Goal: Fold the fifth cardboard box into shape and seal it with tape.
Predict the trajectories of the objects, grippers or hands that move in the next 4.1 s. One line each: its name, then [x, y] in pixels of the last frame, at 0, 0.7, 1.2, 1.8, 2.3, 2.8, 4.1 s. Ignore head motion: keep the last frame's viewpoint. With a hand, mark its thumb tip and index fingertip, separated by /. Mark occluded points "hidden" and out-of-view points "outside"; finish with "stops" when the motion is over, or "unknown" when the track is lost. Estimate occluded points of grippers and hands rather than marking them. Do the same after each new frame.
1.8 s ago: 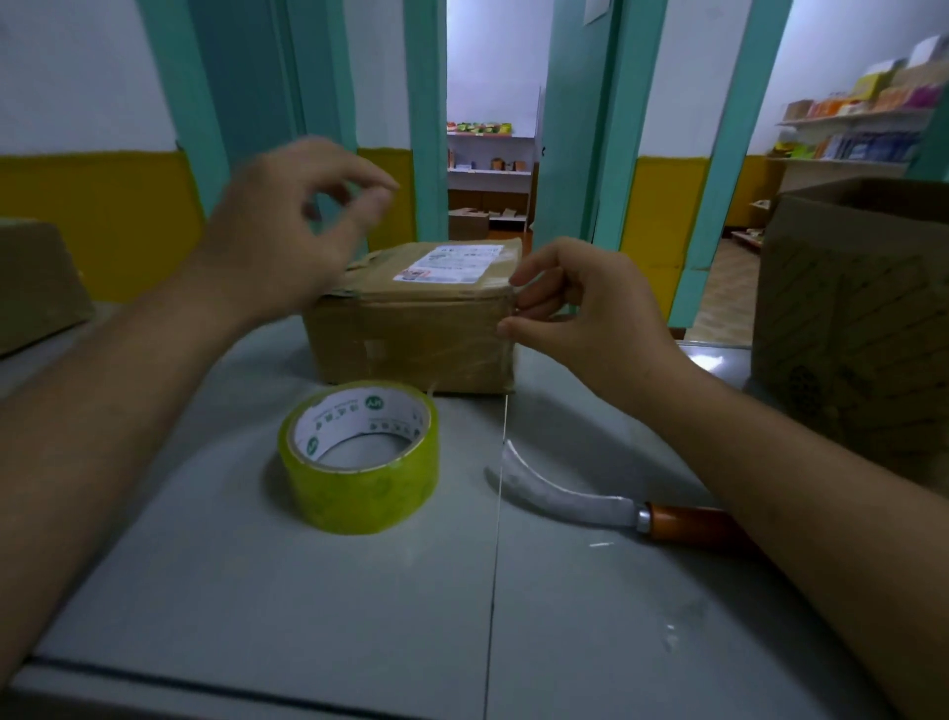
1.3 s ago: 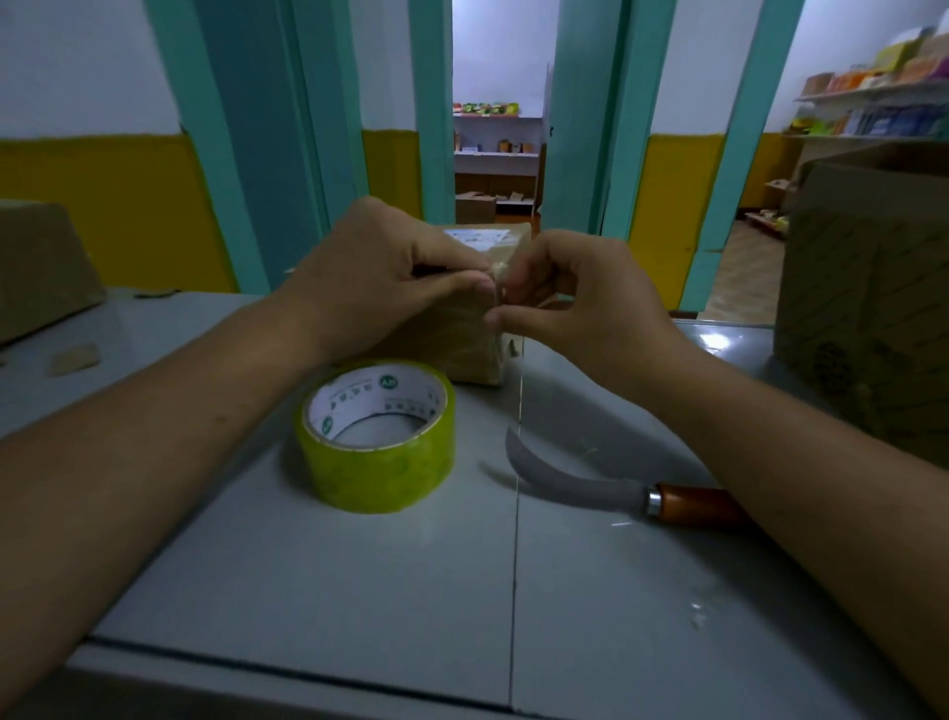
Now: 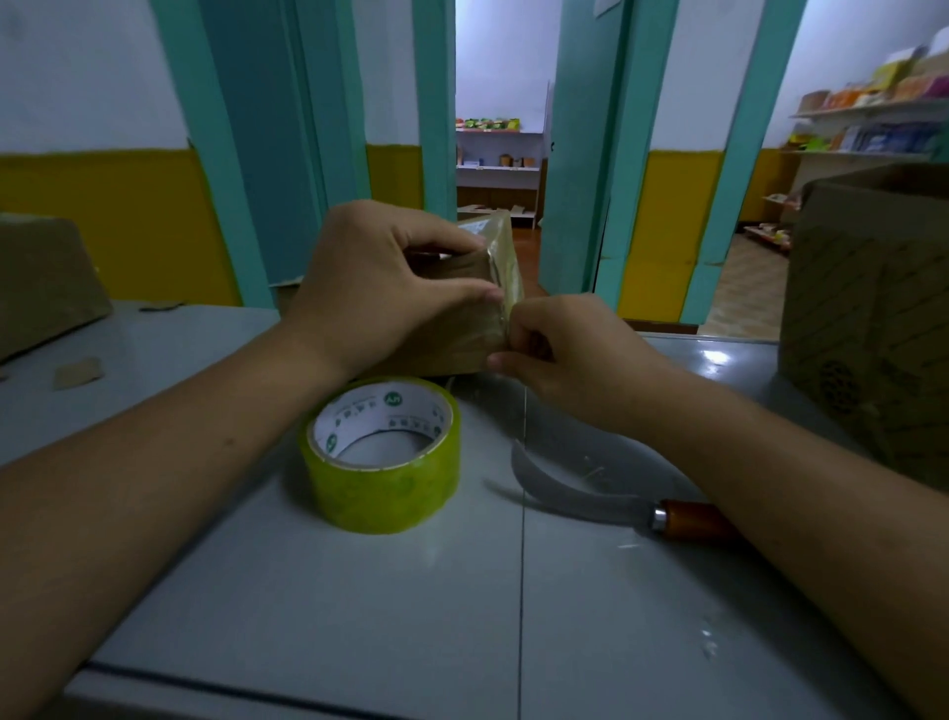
small cardboard box with white labels: [442, 301] [489, 312] [496, 312] [506, 309] [465, 314] [463, 306] [437, 305]
left hand: [497, 289]/[477, 238] [457, 292]/[480, 245] [425, 348]/[456, 275] [431, 334]/[456, 272] [446, 330]/[455, 267] [471, 325]/[479, 265] [406, 351]/[390, 366]
right hand: [492, 365]/[524, 368] [569, 375]/[586, 364] [541, 309]/[546, 306] [599, 322]/[601, 239] [542, 352]/[537, 318] [507, 381]/[467, 335] [457, 409]/[421, 386]

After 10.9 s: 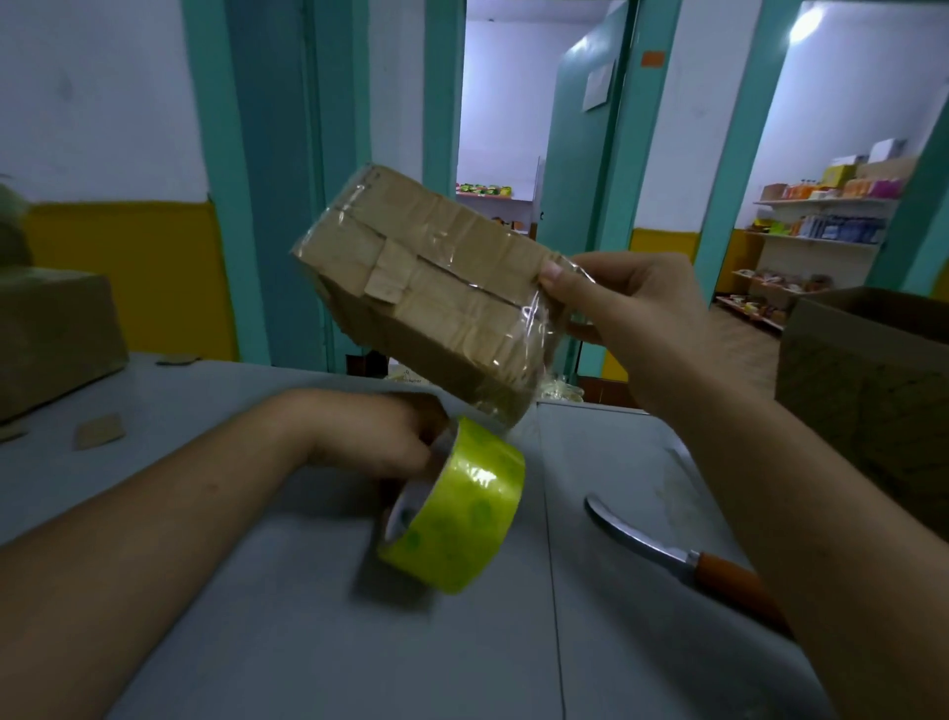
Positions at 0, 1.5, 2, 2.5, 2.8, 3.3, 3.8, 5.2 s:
small cardboard box with white labels: [433, 294] [480, 380] [486, 385] [475, 380] [472, 381] [476, 383] [479, 382] [492, 378]
yellow-green tape roll: [452, 503] [525, 455] [530, 464] [528, 476] [523, 466] [531, 466] [522, 474] [520, 522]
curved knife with wooden handle: [695, 566] [695, 566] [688, 481] [679, 387] [656, 379] [663, 375] [671, 384] [685, 586]
left hand: [440, 470]/[441, 470] [557, 403]/[563, 281] [571, 394]/[577, 290] [573, 397]/[580, 290] [570, 373]/[580, 291] [571, 415]/[590, 382] [545, 407]/[582, 384] [562, 455]/[583, 425]
right hand: [549, 272]/[542, 271] [624, 269]/[608, 346] unknown

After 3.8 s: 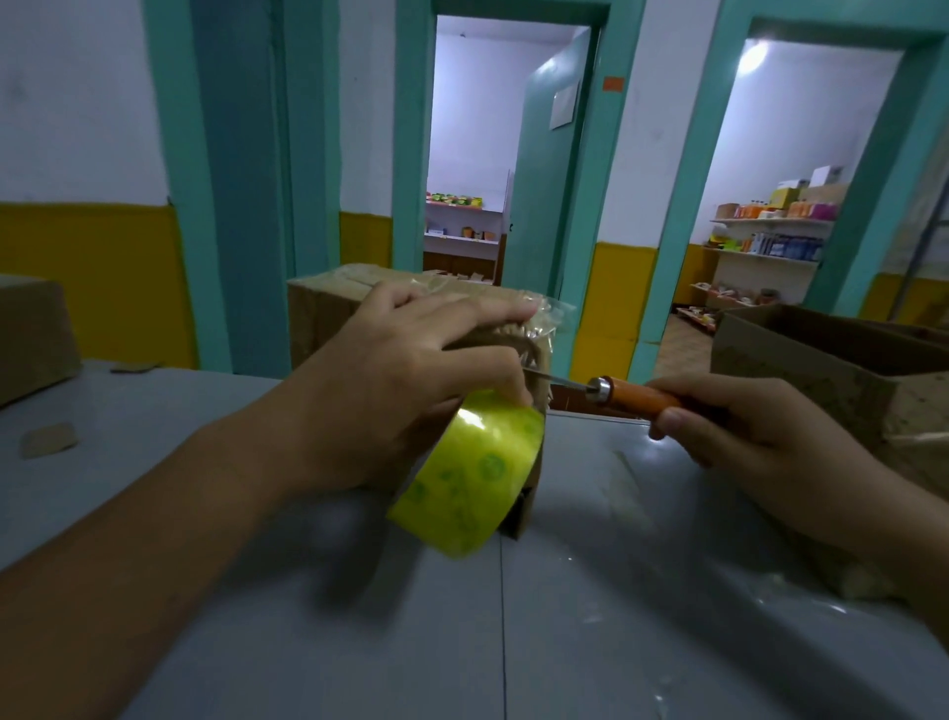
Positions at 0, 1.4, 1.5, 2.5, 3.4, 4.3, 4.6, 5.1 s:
small cardboard box with white labels: [430, 389] [441, 385] [442, 383] [480, 389] [468, 402] [516, 388] stops
yellow-green tape roll: [466, 472] [464, 515] [464, 518] [444, 501] [269, 496] stops
curved knife with wooden handle: [602, 390] [617, 573] stops
left hand: [491, 411]/[523, 391] [504, 455]/[524, 427] [502, 465]/[522, 434] [486, 438]/[506, 397] [478, 324]/[509, 285] [506, 301]/[520, 296] [516, 338]/[521, 292] [510, 332]/[516, 292]
right hand: [666, 412]/[631, 403] [672, 611]/[650, 545] [659, 502]/[632, 445] [519, 350]/[530, 326] [524, 341]/[529, 325] [582, 331]/[578, 302] [575, 345]/[577, 314] [594, 338]/[596, 308]

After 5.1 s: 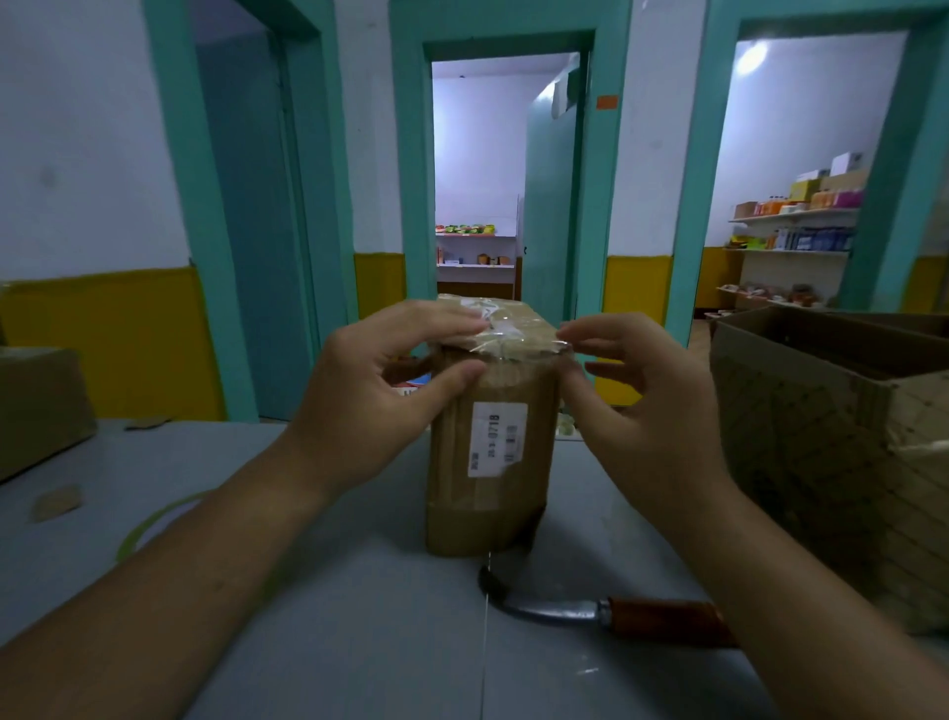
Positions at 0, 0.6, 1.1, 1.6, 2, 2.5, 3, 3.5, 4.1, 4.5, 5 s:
left hand: [473, 364]/[477, 323] [447, 347]/[459, 348] [475, 359]/[455, 377] [476, 357]/[472, 341] [438, 346]/[416, 359] [431, 337]/[434, 387] [396, 315]/[418, 398] [447, 368]/[426, 376] [418, 370]/[433, 343] [425, 375]/[445, 327] [437, 377]/[444, 324]
right hand: [562, 363]/[562, 331] [562, 372]/[557, 364] [551, 396]/[551, 395] [547, 369]/[563, 351] [564, 379]/[566, 386] [567, 379]/[570, 398] [601, 354]/[583, 356] [596, 362]/[578, 355] [579, 388]/[561, 333] [577, 392]/[562, 341] [570, 394]/[559, 340]

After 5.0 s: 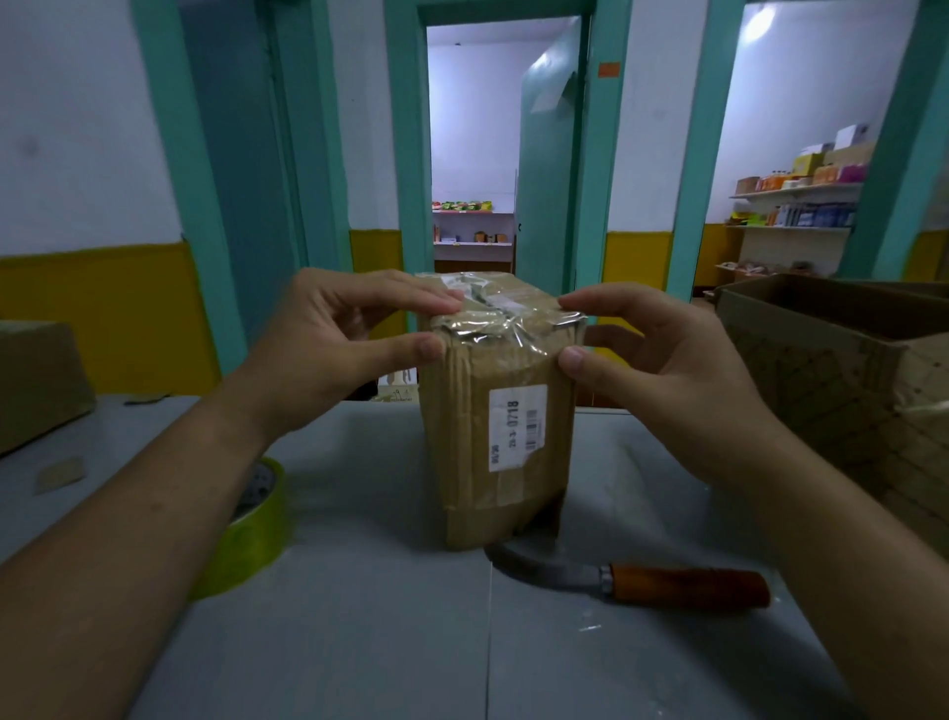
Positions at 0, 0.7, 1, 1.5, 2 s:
small cardboard box with white labels: [500, 410] [504, 383] [511, 297] [522, 237] [593, 332]
left hand: [441, 343]/[448, 289] [457, 325]/[458, 295] [467, 284]/[429, 210] [436, 354]/[458, 321] [536, 371]/[524, 286]
right hand: [576, 358]/[565, 306] [567, 344]/[571, 297] [571, 333]/[585, 282] [628, 283]/[603, 274] [588, 370]/[607, 314]

